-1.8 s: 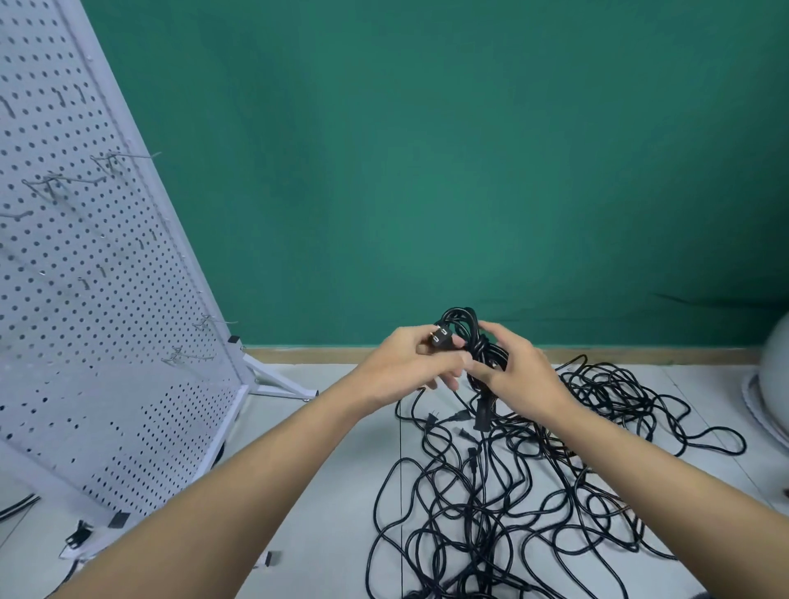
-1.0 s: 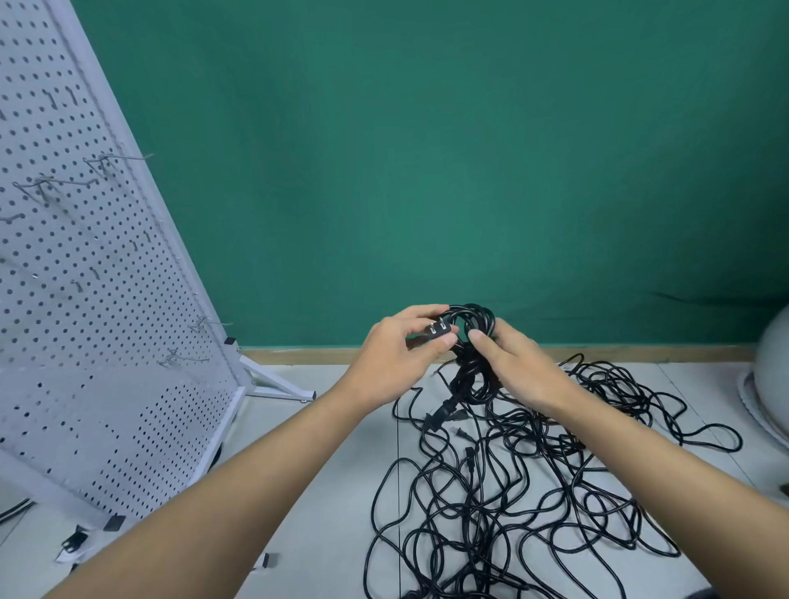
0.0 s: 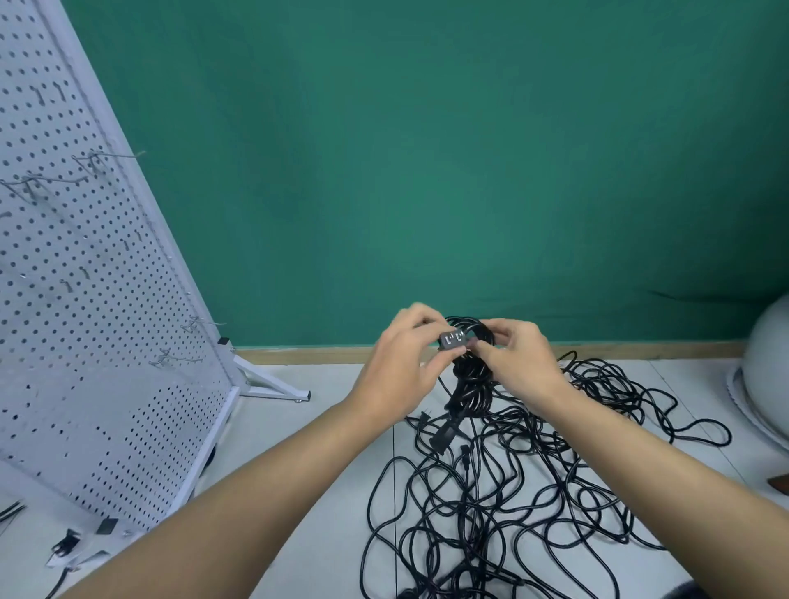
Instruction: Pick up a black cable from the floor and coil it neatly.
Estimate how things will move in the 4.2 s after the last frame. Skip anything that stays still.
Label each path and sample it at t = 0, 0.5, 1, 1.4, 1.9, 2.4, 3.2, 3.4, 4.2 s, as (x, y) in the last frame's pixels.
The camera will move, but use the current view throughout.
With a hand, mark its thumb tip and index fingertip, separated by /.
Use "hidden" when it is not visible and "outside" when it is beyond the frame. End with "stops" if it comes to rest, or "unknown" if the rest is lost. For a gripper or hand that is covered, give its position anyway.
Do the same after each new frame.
black power cable (bundled): (472, 368) (482, 367) (450, 366) (454, 367) (446, 366) (438, 370) (429, 374) (436, 368) (411, 371)
left hand: (458, 345)/(458, 339) (474, 357)/(477, 349) (448, 336)/(453, 337) (445, 338)/(453, 355) (435, 339)/(435, 363) (434, 342)/(435, 363) (448, 352)/(443, 367) (444, 338)/(443, 345) (402, 325)/(400, 345)
right hand: (468, 342)/(461, 332) (477, 340)/(471, 332) (467, 333)/(455, 331) (465, 334)/(458, 331) (458, 334)/(458, 324) (460, 341)/(440, 317) (438, 375)/(428, 325) (446, 360)/(445, 320) (422, 369)/(424, 367)

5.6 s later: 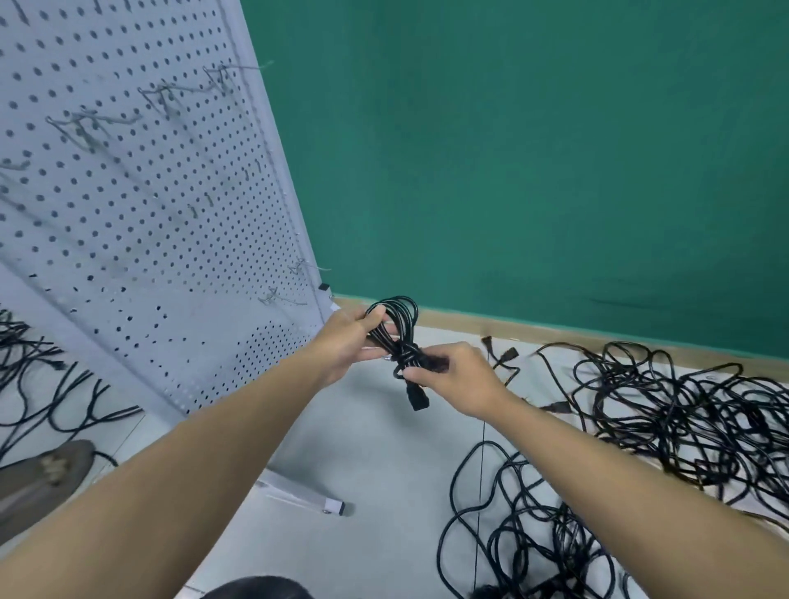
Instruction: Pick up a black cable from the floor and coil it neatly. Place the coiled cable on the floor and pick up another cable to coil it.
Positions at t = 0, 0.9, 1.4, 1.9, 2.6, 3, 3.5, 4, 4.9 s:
black power cable (bundled): (402, 346) (359, 408) (358, 404) (370, 430) stops
black power cable (long, kinked): hidden hidden hidden (469, 520) (508, 566) (500, 571) (470, 567) (474, 516) (529, 492)
left hand: (379, 308)/(390, 322) (347, 437)/(353, 431) (351, 429)/(361, 422) (442, 504)/(451, 510) (499, 543)/(504, 553) outside/(493, 540) (458, 576)/(457, 564) (470, 508)/(472, 499) (512, 481)/(515, 468)
right hand: (402, 371)/(407, 370) (367, 439)/(365, 443) (409, 466)/(405, 460) (502, 510)/(487, 503) (559, 587)/(548, 578) (541, 578)/(535, 548) (530, 571)/(521, 561) (488, 520)/(485, 526) (533, 509)/(524, 487)

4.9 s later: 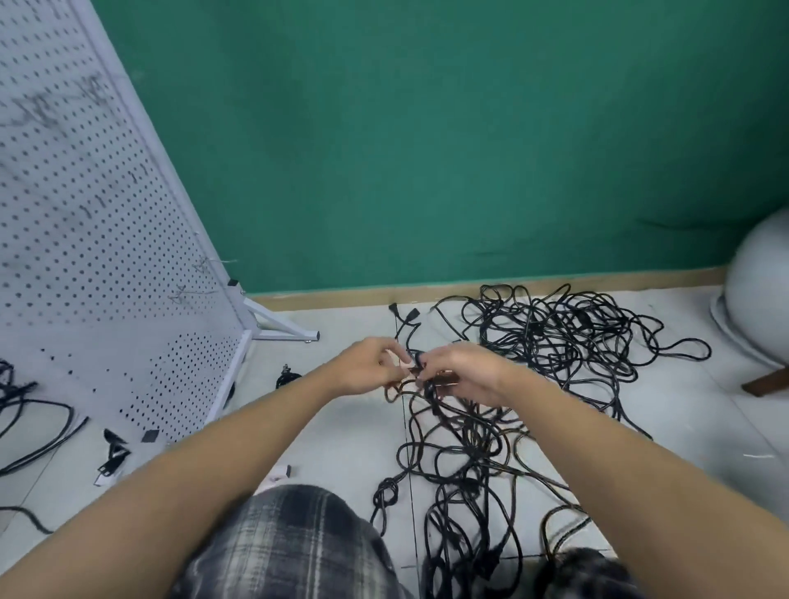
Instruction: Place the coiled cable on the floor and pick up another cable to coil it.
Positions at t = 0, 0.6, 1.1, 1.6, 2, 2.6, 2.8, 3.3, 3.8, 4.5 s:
black power cable (long, kinked): (418, 374) (446, 299) (448, 281) (452, 259) (449, 260) (448, 244) (452, 256) (447, 261) (428, 274) (448, 248)
left hand: (406, 371)/(408, 364) (449, 298)/(454, 274) (441, 284)/(437, 275) (441, 255)/(434, 253) (444, 264)/(442, 247) (423, 241)/(425, 241) (437, 261)/(433, 240) (424, 269)/(434, 269) (395, 266)/(392, 267) (427, 288)/(425, 297)
right hand: (420, 381)/(414, 373) (446, 293)/(454, 285) (452, 279)/(455, 275) (460, 245)/(462, 243) (465, 243)/(471, 254) (482, 229)/(478, 247) (479, 239)/(477, 254) (475, 236)/(472, 247) (464, 244)/(452, 248) (495, 226)/(488, 235)

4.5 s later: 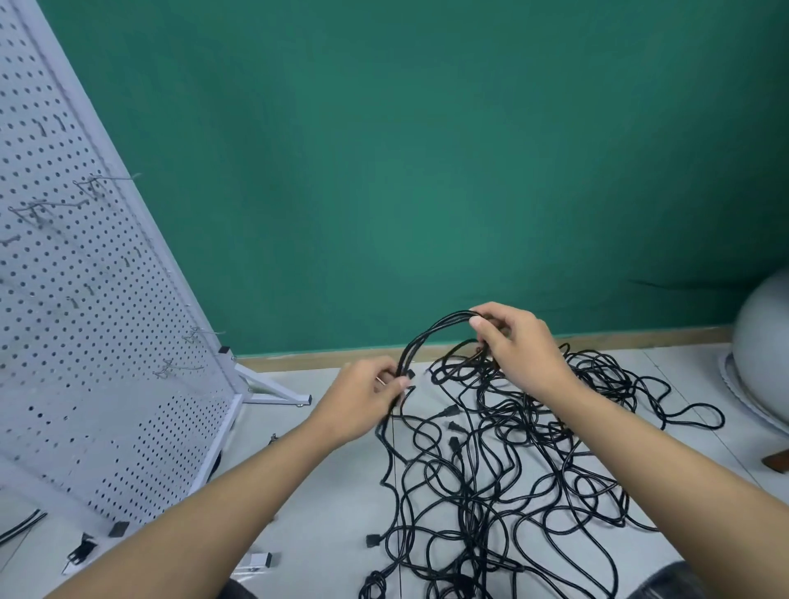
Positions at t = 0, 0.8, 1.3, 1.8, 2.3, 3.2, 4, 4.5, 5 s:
black power cable (long, kinked): (425, 340) (399, 339) (422, 353) (426, 365) (396, 350) (432, 364) (422, 328) (407, 337) (410, 353)
left hand: (405, 379)/(403, 390) (376, 303)/(381, 315) (454, 444)/(453, 422) (439, 393)/(444, 386) (383, 340)/(392, 326) (409, 395)/(405, 380) (408, 348)/(413, 355) (404, 332)/(405, 343) (398, 331)/(398, 302)
right hand: (474, 317)/(466, 325) (412, 410)/(413, 412) (429, 347)/(419, 359) (448, 335)/(446, 344) (471, 437)/(465, 440) (462, 331)/(454, 338) (461, 340)/(445, 343) (414, 357)/(405, 352) (423, 360)/(408, 355)

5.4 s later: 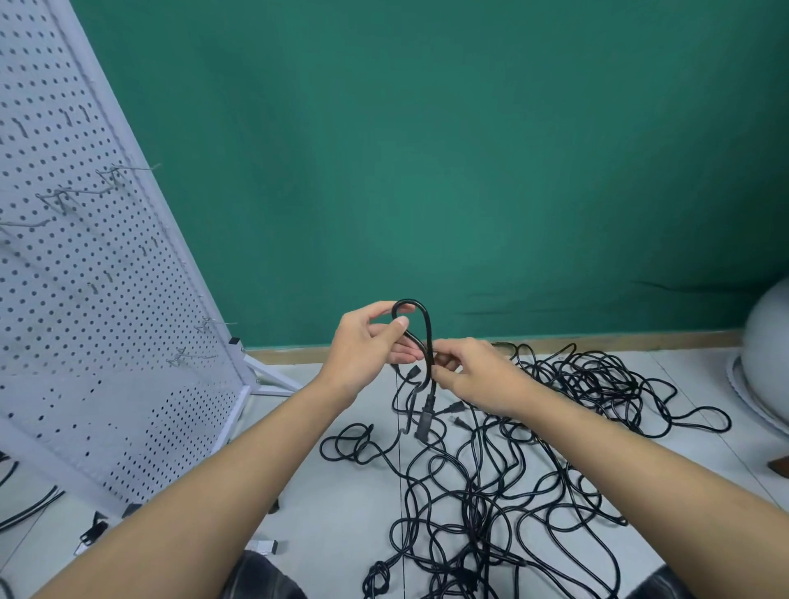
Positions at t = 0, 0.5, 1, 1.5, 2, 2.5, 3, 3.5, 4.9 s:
black power cable (long, kinked): (420, 350) (426, 363) (425, 375) (431, 359) (467, 352) (461, 365) (448, 379) (441, 379) (441, 389)
left hand: (403, 321)/(412, 314) (407, 334)/(421, 325) (421, 340)/(424, 347) (398, 325)/(409, 319) (431, 412)/(427, 421) (431, 364)/(435, 361) (436, 373)/(446, 345) (439, 395)/(447, 353) (427, 370)/(437, 364)
right hand: (431, 367)/(417, 368) (434, 384)/(424, 391) (424, 399)/(430, 407) (433, 354)/(428, 368) (460, 319)/(456, 338) (472, 345)/(468, 363) (447, 372)/(446, 388) (443, 389)/(456, 400) (441, 406)/(439, 402)

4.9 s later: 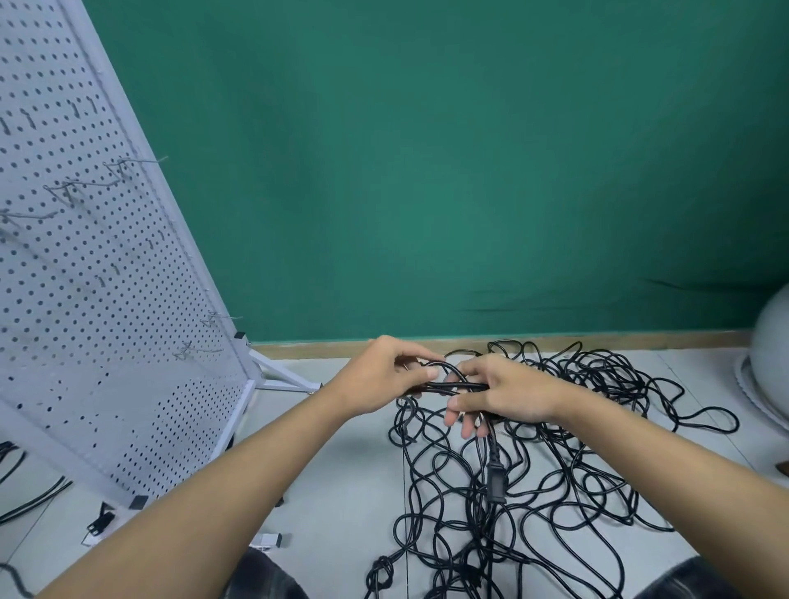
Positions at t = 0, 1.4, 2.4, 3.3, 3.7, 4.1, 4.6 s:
black power cable (long, kinked): (449, 385) (451, 402) (447, 336) (476, 333) (500, 330) (472, 352) (460, 356)
left hand: (435, 366)/(445, 360) (441, 406)/(459, 395) (409, 324)/(415, 319) (440, 423)/(448, 430) (437, 400)/(430, 409) (439, 359)/(438, 365) (439, 344)/(431, 353)
right hand: (448, 403)/(446, 398) (452, 421)/(459, 434) (453, 343)/(441, 344) (472, 319)/(466, 334) (501, 315)/(502, 333) (477, 352)/(493, 367) (449, 375)/(466, 370)

